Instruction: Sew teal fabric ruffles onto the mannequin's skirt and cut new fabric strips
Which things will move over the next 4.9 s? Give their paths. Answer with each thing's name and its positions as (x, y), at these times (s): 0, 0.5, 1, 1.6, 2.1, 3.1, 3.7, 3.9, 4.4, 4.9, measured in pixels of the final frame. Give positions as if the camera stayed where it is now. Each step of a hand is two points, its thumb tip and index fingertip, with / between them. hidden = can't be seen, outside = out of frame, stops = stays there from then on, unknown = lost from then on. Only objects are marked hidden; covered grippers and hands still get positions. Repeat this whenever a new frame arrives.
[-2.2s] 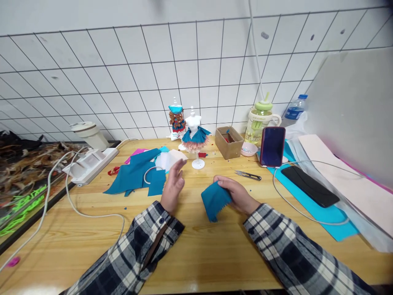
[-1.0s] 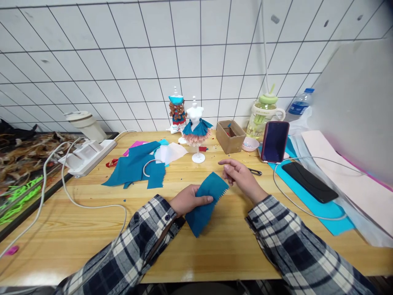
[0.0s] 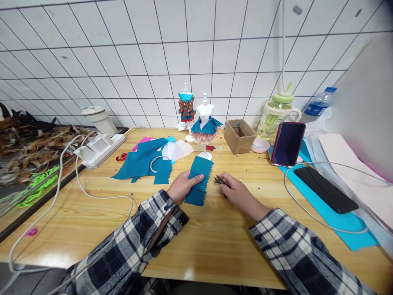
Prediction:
teal fabric strip with zigzag edge: (199, 181) (203, 183) (204, 185) (204, 185) (203, 184) (205, 188) stops
black thread snips: (222, 181) (219, 187) stops
left hand: (207, 176)/(206, 180) (211, 180)/(209, 183) (211, 180)/(210, 182) (211, 180)/(210, 183) (211, 180)/(209, 184) (213, 185)/(209, 189) stops
right hand: (220, 184)/(216, 184) (217, 181)/(219, 195) (216, 184)/(221, 196) (216, 184)/(222, 196) (215, 184)/(222, 196) stops

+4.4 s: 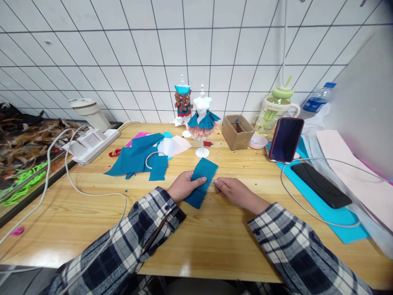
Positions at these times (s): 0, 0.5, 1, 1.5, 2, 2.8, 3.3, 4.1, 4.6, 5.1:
teal fabric strip with zigzag edge: (201, 183) (201, 184) (202, 183) (203, 185) (203, 185) (198, 175) (196, 174) (209, 181) (207, 180) (203, 177)
black thread snips: (216, 184) (216, 184) (217, 184) (217, 186) (217, 186) (220, 181) (219, 181) (228, 172) (224, 175) (220, 183)
left hand: (209, 179)/(207, 184) (210, 180)/(207, 184) (210, 182)/(207, 185) (210, 183)/(208, 187) (210, 183)/(207, 187) (205, 174)/(203, 168) (203, 170)/(198, 162) (206, 173)/(214, 180) (211, 180)/(214, 177) (207, 176)/(209, 172)
right hand: (214, 181)/(220, 194) (213, 182)/(221, 194) (214, 182)/(221, 195) (214, 184)/(221, 196) (213, 185)/(223, 195) (209, 187)/(207, 185) (207, 187)/(208, 188) (216, 173)/(217, 171) (214, 178)/(213, 173) (218, 172)/(216, 188)

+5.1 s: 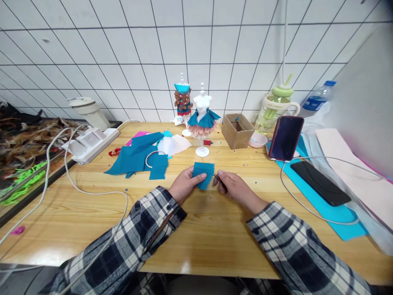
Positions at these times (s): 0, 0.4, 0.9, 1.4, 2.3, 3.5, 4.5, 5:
teal fabric strip with zigzag edge: (203, 175) (204, 177) (206, 178) (206, 178) (206, 177) (209, 180) (205, 174) (196, 164)
black thread snips: (220, 182) (220, 180) (221, 181) (221, 181) (222, 183) (222, 185) (223, 180) (234, 165)
left hand: (207, 175)/(209, 170) (211, 178)/(210, 171) (212, 180)/(210, 172) (213, 181)/(210, 172) (210, 181)/(210, 170) (212, 184)/(214, 174) (210, 180)/(210, 167) (199, 169)/(188, 147)
right hand: (218, 170)/(216, 186) (219, 171)/(220, 188) (219, 171)/(219, 189) (218, 172)/(221, 190) (219, 173)/(222, 191) (218, 176)/(222, 192) (219, 173)/(226, 189) (229, 167)/(225, 165)

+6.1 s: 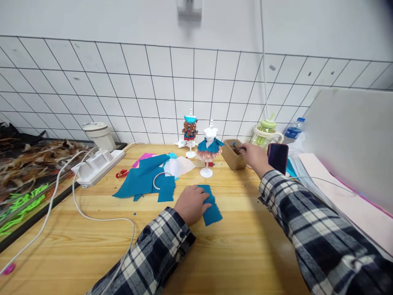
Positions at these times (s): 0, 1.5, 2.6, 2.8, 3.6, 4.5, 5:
teal fabric strip with zigzag edge: (209, 206) (213, 199) (214, 194) (213, 193) (215, 193) (217, 193) (218, 195)
black thread snips: (240, 148) (250, 182) stops
left hand: (212, 205)/(210, 198) (215, 210)/(213, 188) (218, 213)/(215, 217) (217, 212)/(216, 214) stops
right hand: (242, 150)/(240, 149) (219, 226)/(218, 222) (223, 212)/(223, 214) (222, 212)/(222, 214) (224, 210)/(224, 214) stops

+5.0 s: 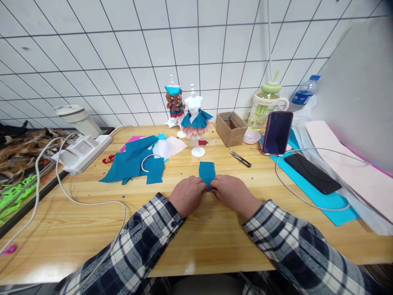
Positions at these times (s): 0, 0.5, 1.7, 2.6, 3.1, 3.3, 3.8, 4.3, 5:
teal fabric strip with zigzag edge: (207, 175) (207, 174) (207, 177) (208, 180) (208, 181) (208, 182) (208, 184) (209, 187) (207, 188)

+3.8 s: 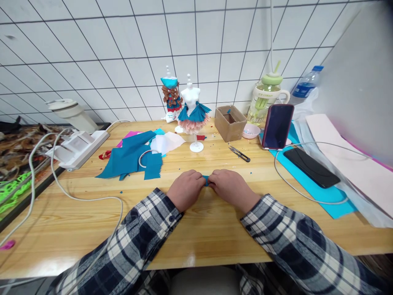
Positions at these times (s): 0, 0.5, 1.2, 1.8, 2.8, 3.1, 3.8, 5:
teal fabric strip with zigzag edge: (206, 179) (207, 183) (205, 183) (209, 183) (204, 173) (202, 178) (203, 183) (198, 177)
left hand: (205, 185)/(204, 187) (204, 185)/(204, 188) (201, 184)/(200, 186) (203, 185)/(203, 184) (204, 174)/(204, 173) (202, 171)/(203, 172) (205, 176)/(208, 174) (202, 176)/(202, 178)
right hand: (211, 183)/(213, 186) (211, 183)/(213, 186) (211, 182)/(213, 186) (205, 187)/(206, 184) (204, 174)/(204, 177) (204, 175)/(205, 165) (208, 175)/(208, 176) (231, 167)/(230, 166)

